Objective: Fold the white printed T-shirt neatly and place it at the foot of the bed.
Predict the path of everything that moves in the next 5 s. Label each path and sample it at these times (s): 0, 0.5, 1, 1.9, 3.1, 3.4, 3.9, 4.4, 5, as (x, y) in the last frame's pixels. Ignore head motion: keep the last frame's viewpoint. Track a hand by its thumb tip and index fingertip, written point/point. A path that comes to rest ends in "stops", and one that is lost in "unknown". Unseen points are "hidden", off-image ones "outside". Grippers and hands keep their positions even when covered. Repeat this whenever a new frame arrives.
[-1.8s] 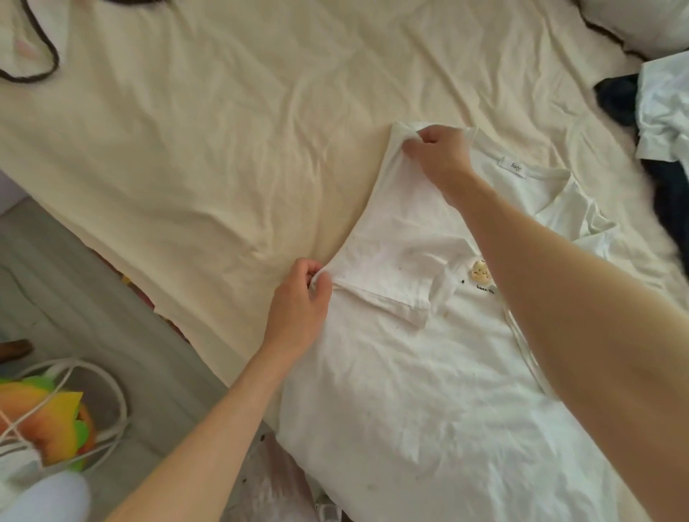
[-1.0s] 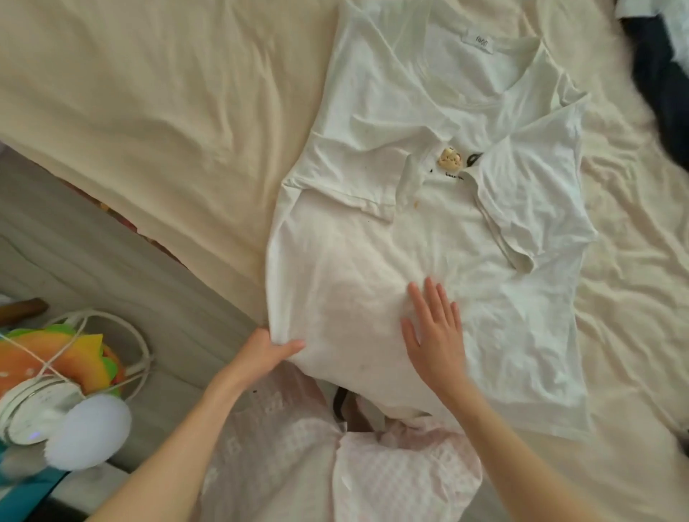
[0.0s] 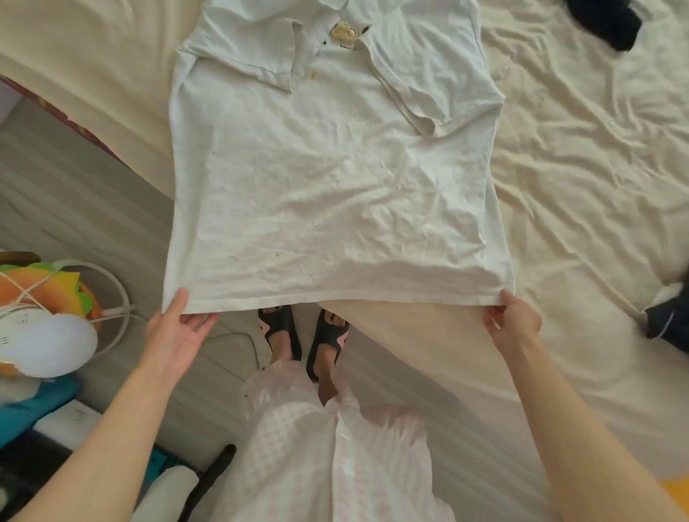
white T-shirt with cartoon print: (339, 124) (340, 124) (351, 128) (350, 136) (359, 128) (348, 117) (339, 97) (350, 136) (345, 143)
left hand: (187, 291)/(194, 283) (178, 289)/(183, 286) (152, 295)/(149, 288) (147, 313)/(138, 293) (202, 84)/(193, 86) (202, 88)/(202, 88) (194, 97)/(185, 101) (243, 250)/(236, 249) (194, 323)/(199, 311)
right hand: (498, 293)/(500, 295) (506, 295)/(491, 292) (545, 297)/(545, 281) (543, 302)/(548, 310) outside outside outside (404, 212)/(413, 187) (503, 309)/(504, 308)

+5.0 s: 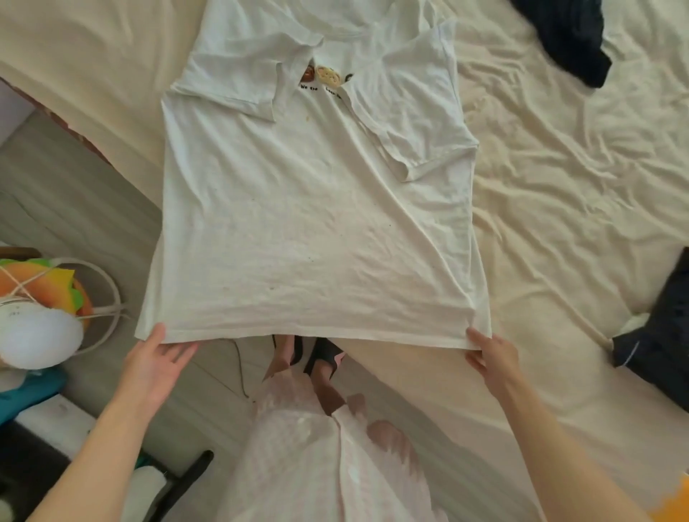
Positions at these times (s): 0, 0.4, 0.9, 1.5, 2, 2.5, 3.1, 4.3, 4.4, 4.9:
white T-shirt with cartoon print: (320, 161) (327, 178) (326, 84) (328, 61) (329, 69) (333, 126) (334, 136) (336, 134) (343, 115) (422, 131)
left hand: (161, 324)/(170, 313) (126, 331)/(131, 319) (71, 59)/(50, 49) (172, 55)/(162, 58) (171, 106)/(166, 104) (173, 117)/(156, 92) (291, 28)/(277, 30) (173, 143)/(171, 144) (203, 93)/(193, 100) (411, 213)/(422, 184)
right hand: (467, 329)/(470, 328) (507, 345)/(504, 344) (579, 127)/(559, 128) (466, 121)/(457, 125) (467, 144)/(464, 152) (487, 188)/(508, 191) (439, 58)/(441, 63) (317, 160)/(322, 150) (352, 149)/(341, 152) (486, 174)/(477, 179)

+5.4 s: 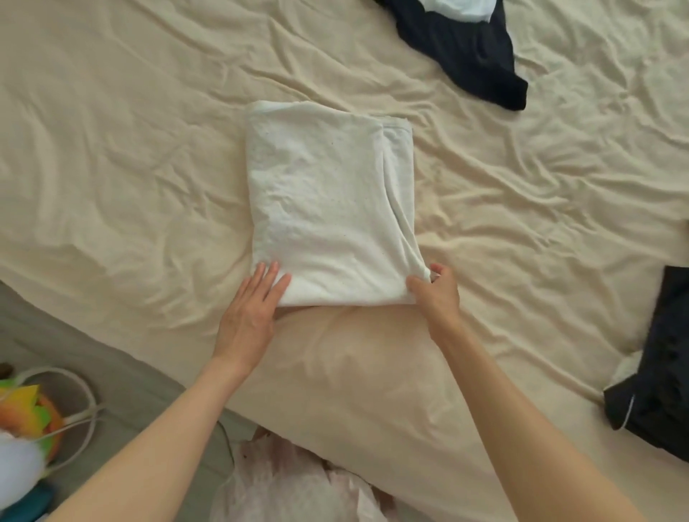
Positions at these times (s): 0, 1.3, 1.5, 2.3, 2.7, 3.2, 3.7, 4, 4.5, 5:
white T-shirt with cartoon print: (332, 207) (331, 249) (332, 249) (330, 248) (342, 313) outside outside outside outside outside
left hand: (250, 321)/(278, 280) (316, 240)/(309, 206) (316, 238)/(311, 206) (256, 234)/(252, 224) (230, 289)/(231, 265) outside outside outside outside outside
right hand: (412, 277)/(425, 267) (343, 241)/(352, 214) (342, 241)/(349, 212) (403, 238)/(402, 232) (464, 329)/(460, 314) outside outside outside outside outside

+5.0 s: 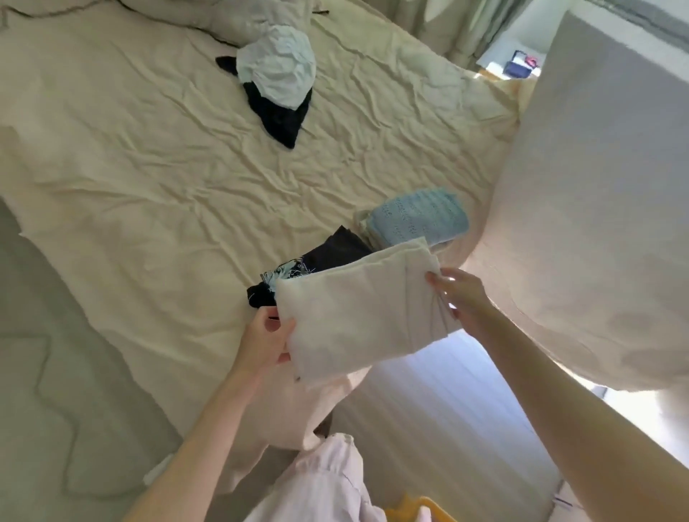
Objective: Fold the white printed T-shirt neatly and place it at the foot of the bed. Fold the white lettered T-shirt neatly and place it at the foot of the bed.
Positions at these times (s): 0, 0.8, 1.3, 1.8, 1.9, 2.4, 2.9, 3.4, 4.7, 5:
white T-shirt with cartoon print: (364, 310) (327, 278) (340, 258) (340, 258) (340, 258) (340, 258) (340, 258) hidden hidden hidden
white T-shirt with pink lettering: (278, 65) (278, 65) (278, 65) (278, 65) (278, 65) (278, 65) (278, 65) (278, 65) (276, 71) (258, 56)
left hand: (291, 317)/(289, 313) (276, 292)/(272, 294) (201, 363)/(175, 326) outside outside outside outside outside (171, 123)/(173, 98) (161, 116)/(173, 105)
right hand: (425, 272)/(428, 270) (371, 240)/(373, 247) (315, 309)/(315, 266) (140, 413)/(142, 352) (63, 435)/(70, 369) outside outside outside (257, 83)/(266, 83) (238, 70)/(241, 77)

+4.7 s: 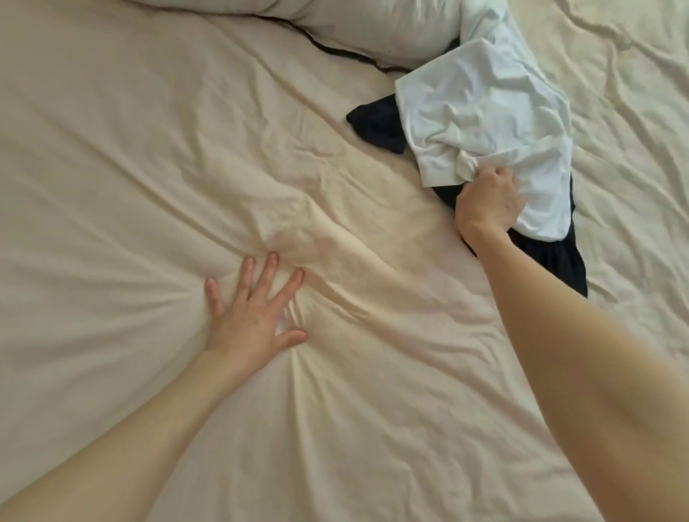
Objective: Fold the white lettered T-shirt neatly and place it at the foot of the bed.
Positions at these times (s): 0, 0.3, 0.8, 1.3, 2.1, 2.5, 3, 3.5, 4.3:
white T-shirt with pink lettering: (490, 124) (495, 117) outside hidden hidden hidden hidden hidden (130, 462)
left hand: (307, 328)/(294, 263) (287, 325)/(290, 270) unknown
right hand: (481, 182)/(487, 171) (482, 187)/(473, 195) unknown

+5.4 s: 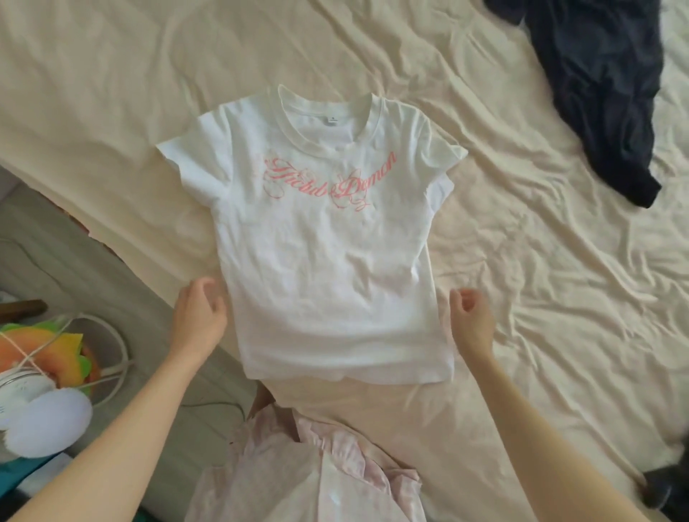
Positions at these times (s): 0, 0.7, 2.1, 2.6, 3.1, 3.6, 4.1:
left hand: (219, 299)/(210, 282) (382, 107)/(380, 117) (388, 104)/(377, 66) (207, 123)/(186, 118) (189, 135)/(181, 147) (167, 171)/(166, 181) (189, 215)/(181, 209)
right hand: (455, 291)/(452, 298) (465, 184)/(472, 189) (472, 186)/(473, 190) (341, 163)/(350, 139) (202, 198)/(210, 181) (219, 222)/(223, 187) (233, 216)/(219, 192)

